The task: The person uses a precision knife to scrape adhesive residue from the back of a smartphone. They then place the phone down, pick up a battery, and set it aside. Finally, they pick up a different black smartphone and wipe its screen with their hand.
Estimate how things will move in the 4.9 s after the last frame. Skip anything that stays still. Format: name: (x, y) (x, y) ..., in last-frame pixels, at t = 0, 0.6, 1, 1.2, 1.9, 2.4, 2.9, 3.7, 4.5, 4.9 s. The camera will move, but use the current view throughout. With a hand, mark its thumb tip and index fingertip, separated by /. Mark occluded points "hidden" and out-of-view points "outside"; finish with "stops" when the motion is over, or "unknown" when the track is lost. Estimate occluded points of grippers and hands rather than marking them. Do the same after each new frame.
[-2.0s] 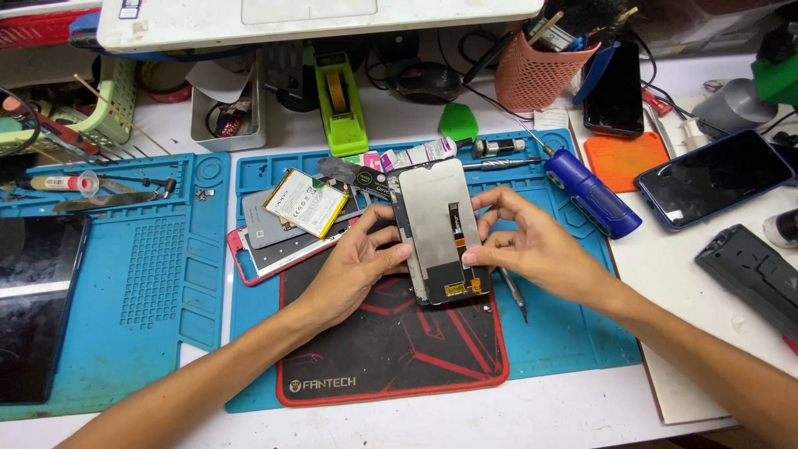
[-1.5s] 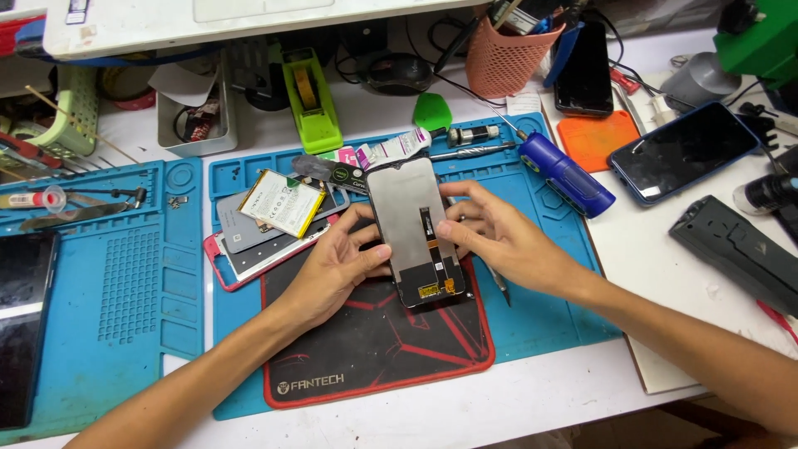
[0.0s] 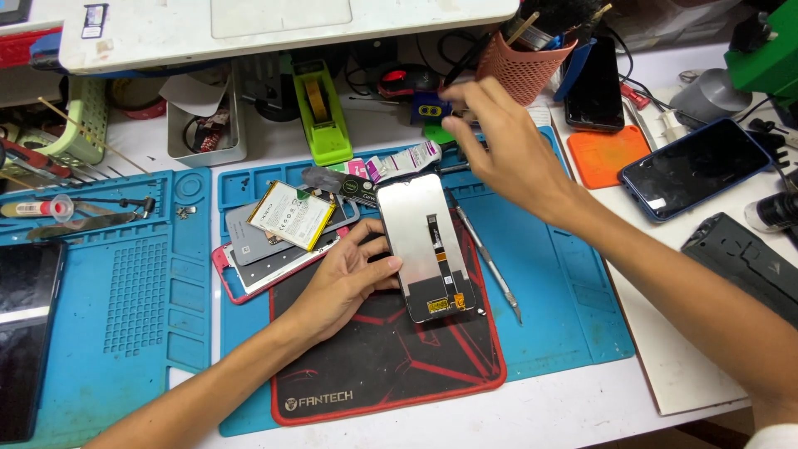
phone display panel with silver back: (425, 247) (491, 224) (627, 248) (631, 250) (602, 225) stops
white battery with yellow edges: (293, 215) (293, 215) (293, 215) (293, 215) (293, 215) (282, 213) (305, 222) (300, 194) (312, 191) (298, 212)
gray and red disassembled phone body: (274, 244) (274, 244) (274, 244) (274, 244) (274, 244) (274, 244) (274, 244) (292, 234) (287, 242) (282, 247)
blue electric rotary tool: (433, 110) (457, 109) stops
left hand: (397, 260)/(397, 241) (412, 269)/(420, 221) (416, 267)/(433, 235) (418, 269)/(438, 241) (416, 291)/(434, 295) (386, 285)/(393, 306) (264, 193)/(297, 211) (296, 269)/(274, 204) (265, 288)/(258, 210) (267, 289)/(231, 191)
right hand: (447, 121)/(442, 95) (524, 222)/(510, 176) (656, 248)/(643, 211) (675, 249)/(658, 213) (422, 247)/(416, 197) (295, 246)/(281, 194) (325, 246)/(301, 210) (320, 214)/(286, 174) (330, 219)/(296, 174) (319, 237)/(281, 189)

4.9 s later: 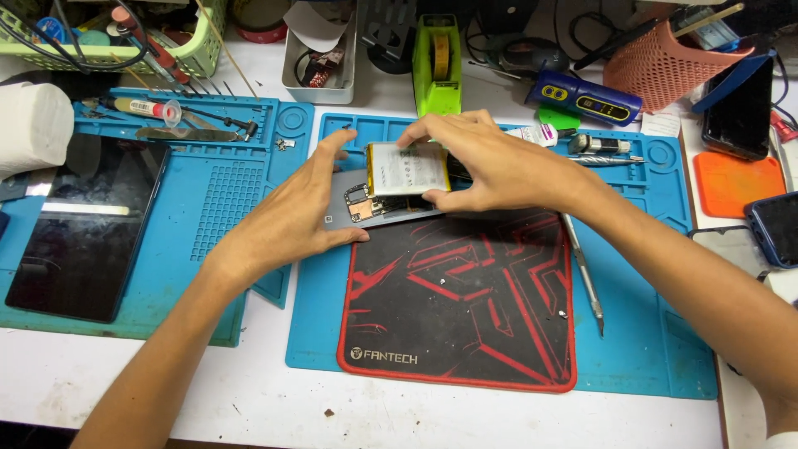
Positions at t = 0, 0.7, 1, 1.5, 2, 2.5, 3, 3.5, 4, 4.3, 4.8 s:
white battery with yellow edges: (409, 170) (373, 195) (375, 198) (384, 210) (498, 210) (767, 285) outside (758, 279) (781, 281) outside outside
gray and red disassembled phone body: (384, 202) (387, 196) (390, 195) (386, 216) (486, 206) (759, 276) outside (751, 268) (773, 269) outside outside
clear plastic strip with black label: hidden (448, 160) (443, 139) (434, 146) stops
smartphone in blue case: (776, 229) (776, 229) (776, 229) (776, 229) (776, 229) (776, 229) (776, 229) (776, 229) (776, 229) outside outside
left hand: (363, 240)/(355, 134) (361, 236)/(370, 149) (362, 239)/(374, 155) (369, 246)/(387, 163) (410, 256)/(388, 136) (435, 276)/(451, 187) (435, 280)/(454, 196) (435, 266)/(459, 222) (429, 266)/(450, 221) stops
right hand: (433, 200)/(407, 142) (451, 206)/(437, 147) (457, 169)/(438, 126) (394, 252)/(396, 183) (494, 259)/(525, 187) (716, 309)/outside (769, 352)/outside (710, 296)/outside (733, 298)/outside (772, 295)/outside outside

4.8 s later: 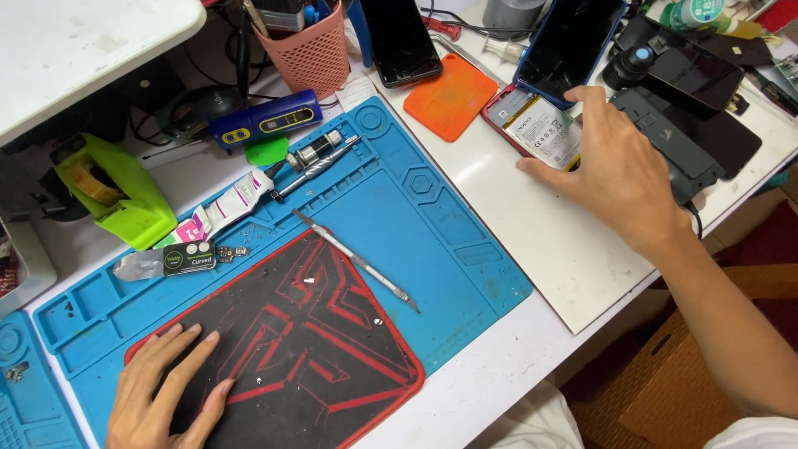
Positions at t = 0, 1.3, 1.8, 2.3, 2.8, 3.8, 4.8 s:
gray and red disassembled phone body: (537, 128) hidden (545, 154) stops
black smartphone with cracked screen: (400, 37) (393, 30) (415, 37) (399, 220) (281, 268) (156, 295) (117, 306)
dark gray plastic device with leads: (666, 143) (610, 204) (610, 204) (610, 204) (610, 204) (610, 204) hidden
right hand: (522, 168)/(573, 102) (367, 84)/(407, 12) (402, 107)/outside (454, 299)/(411, 214) (300, 304)/(271, 249) (317, 266)/(306, 254) (296, 399)/(223, 319)

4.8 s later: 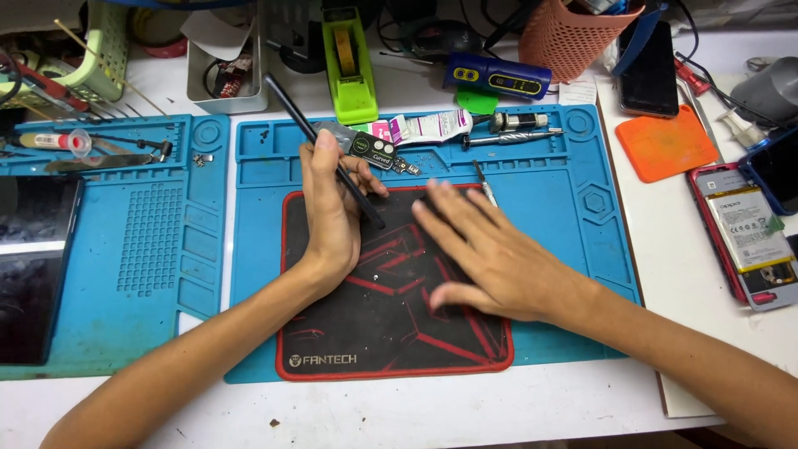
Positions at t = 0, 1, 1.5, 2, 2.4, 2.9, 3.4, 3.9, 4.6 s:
black smartphone with cracked screen: (324, 151) (275, 113) (297, 118) (318, 131) (317, 126) (314, 116) (332, 129) (337, 128) (304, 107)
left hand: (327, 137)/(338, 157) (269, 99)/(303, 126) (304, 108)/(315, 130) (327, 120)/(332, 138) (325, 111)/(335, 137) (322, 104)/(333, 124) (344, 117)/(344, 139) (345, 114)/(351, 141) (312, 87)/(321, 117)
right hand: (429, 305)/(414, 207) (363, 312)/(373, 205) (371, 427)/(320, 330) outside/(328, 433) outside/(329, 399) outside/(402, 430) outside (354, 370)/(325, 336) outside/(308, 435)

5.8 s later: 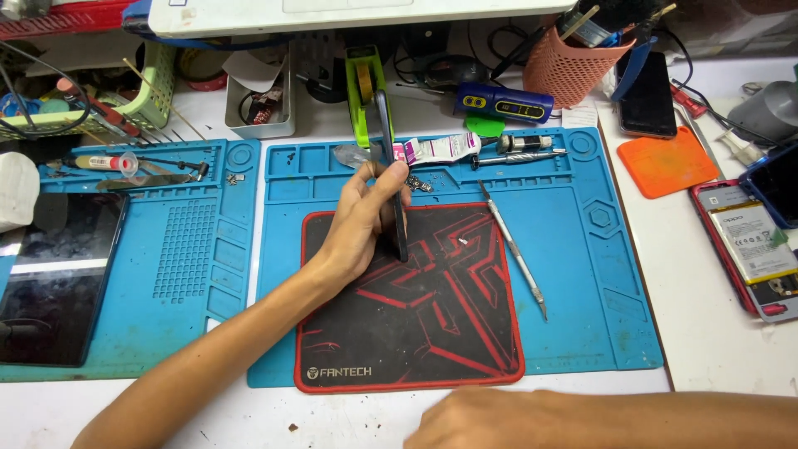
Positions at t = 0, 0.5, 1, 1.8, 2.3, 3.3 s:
black smartphone with cracked screen: (391, 175) (418, 181) (431, 183) (425, 182) stops
left hand: (400, 166)/(395, 176) (423, 190)/(410, 157) (444, 234)/(441, 190) (440, 231)/(436, 180) (437, 234)/(435, 184) (432, 229)/(429, 187)

